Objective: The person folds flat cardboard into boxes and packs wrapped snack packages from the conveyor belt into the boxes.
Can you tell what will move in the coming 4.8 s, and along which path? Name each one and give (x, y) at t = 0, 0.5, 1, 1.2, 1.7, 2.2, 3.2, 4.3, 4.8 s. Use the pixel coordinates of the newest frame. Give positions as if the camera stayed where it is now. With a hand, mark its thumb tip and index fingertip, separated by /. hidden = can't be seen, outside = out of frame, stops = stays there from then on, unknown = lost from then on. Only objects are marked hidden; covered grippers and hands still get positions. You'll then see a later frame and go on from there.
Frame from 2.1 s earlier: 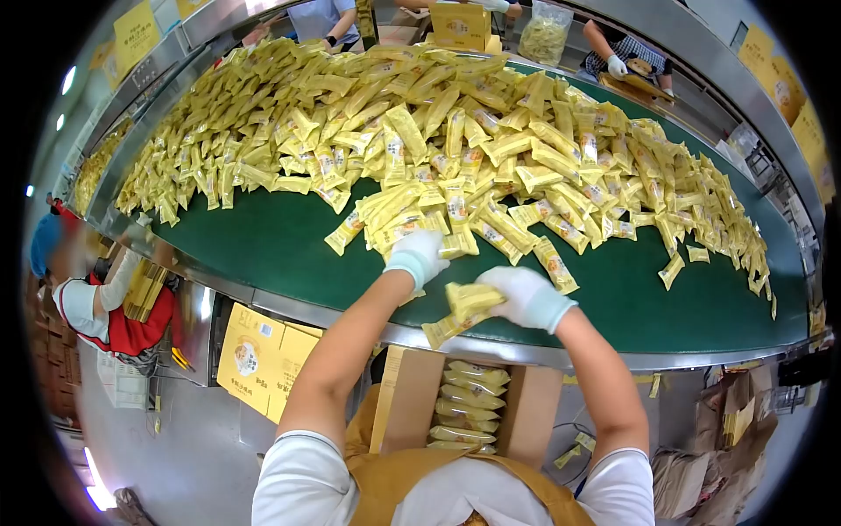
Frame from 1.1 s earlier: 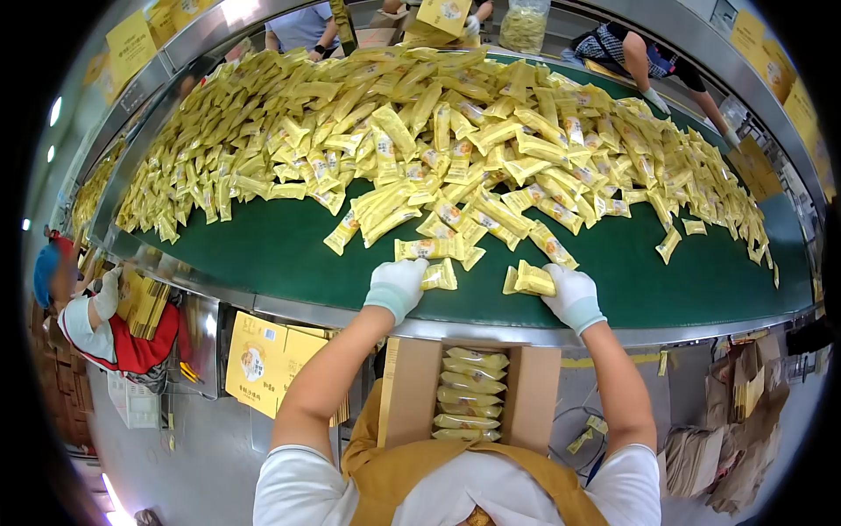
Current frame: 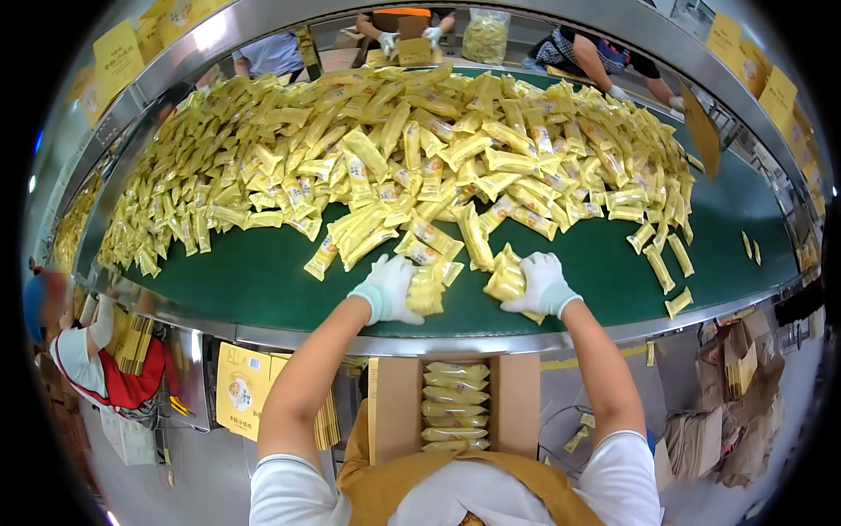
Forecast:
bunch of yellow snack packs: (510, 280) (510, 294) (458, 408) (430, 435) (426, 444) (432, 432) stops
bunch of yellow snack packs: (423, 289) (419, 303) (360, 328) (441, 394) (453, 393) (412, 381) stops
bunch of yellow snack packs: hidden hidden hidden hidden hidden hidden (522, 289) (462, 282) (464, 288)
left hand: (419, 318)/(413, 272) (422, 335)/(404, 269) (337, 344)/(373, 288) (441, 444)/(441, 337) (442, 398)/(457, 358) (395, 330)/(404, 328) (356, 319)/(347, 294) unknown
right hand: (507, 307)/(525, 269) (506, 325)/(523, 262) (478, 432)/(450, 374) (438, 451)/(417, 415) (445, 456)/(428, 424) (474, 280)/(479, 289) (521, 314)/(507, 295) (477, 289)/(471, 266) (462, 323)/(483, 272)

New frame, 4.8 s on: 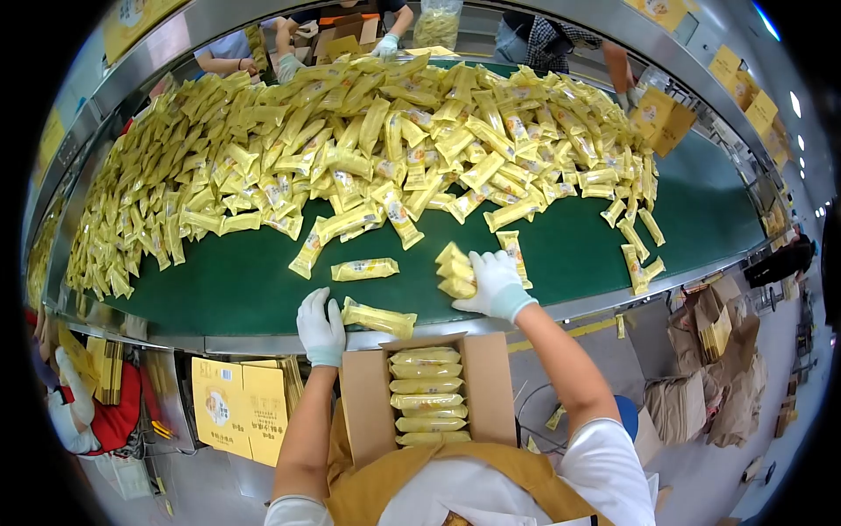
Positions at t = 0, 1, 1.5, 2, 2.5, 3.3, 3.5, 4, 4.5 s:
yellow cardboard box: (427, 394) (427, 394) (427, 394) (427, 394) (410, 399) (431, 332) (424, 334) (362, 329) (163, 32)
bunch of yellow snack packs: (459, 272) (457, 277) (410, 403) (399, 437) (414, 449) hidden hidden hidden hidden
left hand: (333, 304)/(325, 290) (325, 303)/(320, 292) (322, 303)/(317, 295) (319, 305)/(317, 299) (294, 371)/(300, 362) (412, 422)/(363, 371) (355, 375)/(388, 351) (286, 358)/(310, 342) (74, 103)/(87, 85)
right hand: (461, 306)/(475, 255) (461, 308)/(467, 242) (436, 431)/(402, 356) (416, 454)/(387, 405) (422, 346)/(455, 307) (488, 316)/(497, 310) (484, 324)/(487, 323) (461, 370)/(444, 349) (185, 25)/(192, 0)

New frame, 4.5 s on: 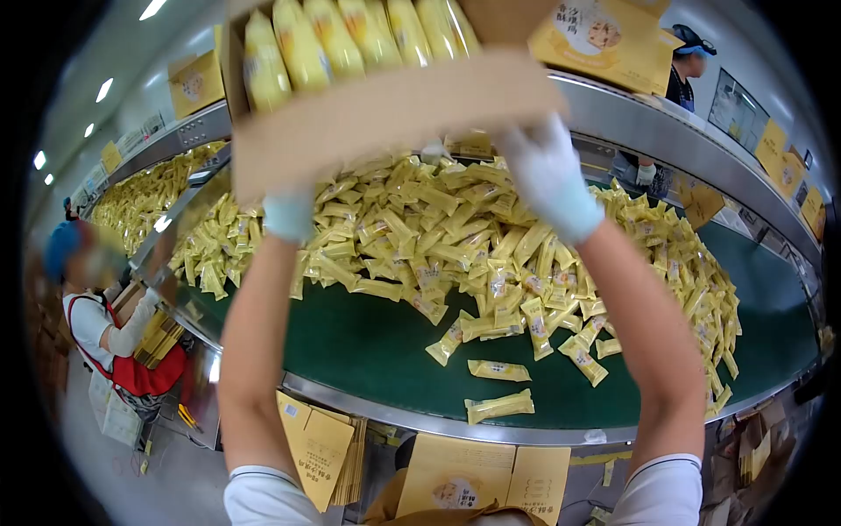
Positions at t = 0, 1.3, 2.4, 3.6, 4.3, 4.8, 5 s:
yellow cardboard box: (388, 79) (405, 9) (405, 9) (405, 9) hidden hidden hidden
yellow cardboard box: (484, 479) (488, 485) (560, 517) (489, 522) (494, 515) (501, 496) (503, 490)
left hand: (279, 97)/(284, 82) (425, 462)/(400, 443) outside (453, 509)/(460, 479) outside/(488, 484) outside/(502, 473) (466, 521)/(504, 469)
right hand: (490, 121)/(485, 88) (542, 474)/(556, 467) (598, 488)/(625, 462) outside/(538, 489) (557, 484)/(550, 462) (702, 428)/(704, 436) (682, 406)/(694, 411)

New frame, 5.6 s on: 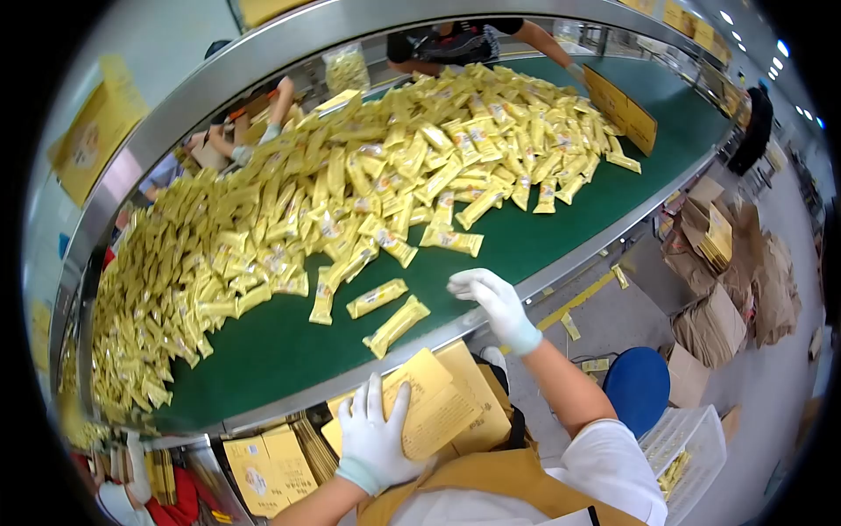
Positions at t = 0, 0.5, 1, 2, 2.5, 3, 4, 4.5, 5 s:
yellow cardboard box: (410, 408) (412, 407) (407, 409) (399, 408) (383, 436) (386, 420) (362, 429) stops
yellow snack pack: (396, 326) (396, 326) (396, 326) (396, 326) (396, 326) (396, 326) (396, 326) (388, 333) (370, 318)
bunch of yellow snack packs: hidden hidden hidden hidden hidden hidden (291, 337) (282, 335) (276, 355)
left hand: (431, 457)/(401, 389) (419, 446)/(397, 385) (418, 451)/(392, 387) (366, 427)/(384, 416) (335, 435)/(335, 434) (335, 406)/(313, 387) (292, 333)/(285, 303) (290, 349)/(271, 333) (290, 368)/(272, 367)
right hand: (472, 283)/(454, 280) outside outside (424, 401)/(425, 347) (410, 419)/(405, 373) (410, 362)/(403, 342) (336, 290)/(352, 266) (395, 344)/(383, 327) (369, 329)/(362, 308)

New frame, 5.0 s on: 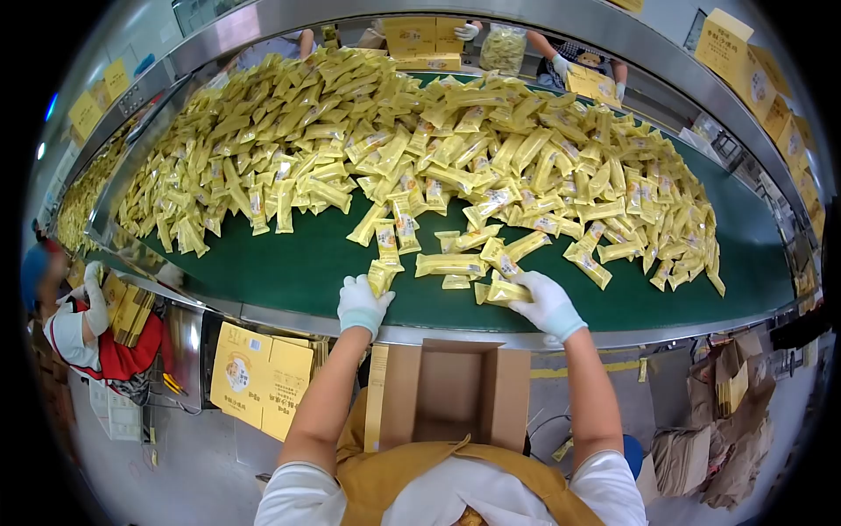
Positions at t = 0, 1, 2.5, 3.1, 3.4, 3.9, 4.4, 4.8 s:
bunch of yellow snack packs: (381, 276) (415, 271) (404, 273) (405, 280) (389, 269) (380, 327) (436, 381) (432, 378)
bunch of yellow snack packs: (502, 292) (512, 277) (503, 295) (498, 304) (511, 302) (414, 406) (403, 424) (399, 427)
left hand: (390, 297)/(367, 285) (398, 278)/(401, 265) (407, 303)/(391, 264) (411, 309)/(392, 249) (398, 297)/(365, 238) (373, 392)/(374, 282) (431, 402)/(435, 349) (432, 397)/(438, 350)
right hand: (511, 306)/(513, 283) (521, 284)/(523, 270) (492, 313)/(495, 282) (492, 330)/(503, 292) (494, 325)/(514, 282) (426, 425)/(417, 399) (396, 422)/(391, 403) (399, 421)/(400, 413)

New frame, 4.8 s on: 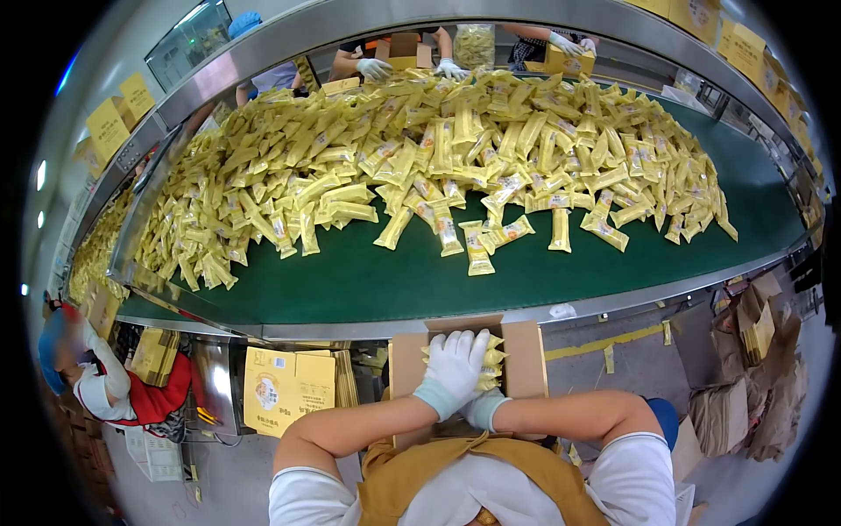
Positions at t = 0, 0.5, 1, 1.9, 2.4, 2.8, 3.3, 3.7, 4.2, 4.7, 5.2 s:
bunch of yellow snack packs: (481, 360) (475, 362) (438, 353) stops
bunch of yellow snack packs: (454, 418) (450, 423) (441, 396) stops
bunch of yellow snack packs: hidden hidden hidden (404, 267) (392, 280) (397, 242) (374, 235) (382, 256) (388, 272) (403, 220) (385, 256)
bunch of yellow snack packs: hidden hidden hidden (492, 279) (489, 281) (528, 234) (533, 251) (517, 265) (478, 262) (458, 295) (496, 286)
left hand: (485, 377)/(485, 329) (472, 373)/(482, 332) (432, 330)/(453, 329) (419, 270)/(413, 240) (404, 290)/(375, 256) (409, 247)/(384, 221) (374, 250)/(365, 213) (395, 271)/(382, 238) (398, 296)/(373, 254) (406, 249)/(392, 210) (396, 282)/(373, 243)
right hand: (455, 411)/(453, 403) (466, 433)/(450, 406) (502, 313)/(490, 315) (469, 265)/(479, 243) (490, 303)/(506, 280) (517, 251)/(540, 246) (534, 272)/(546, 256) (522, 280)/(529, 251) (491, 288)/(482, 245) (472, 322)/(467, 283) (502, 313)/(507, 274)

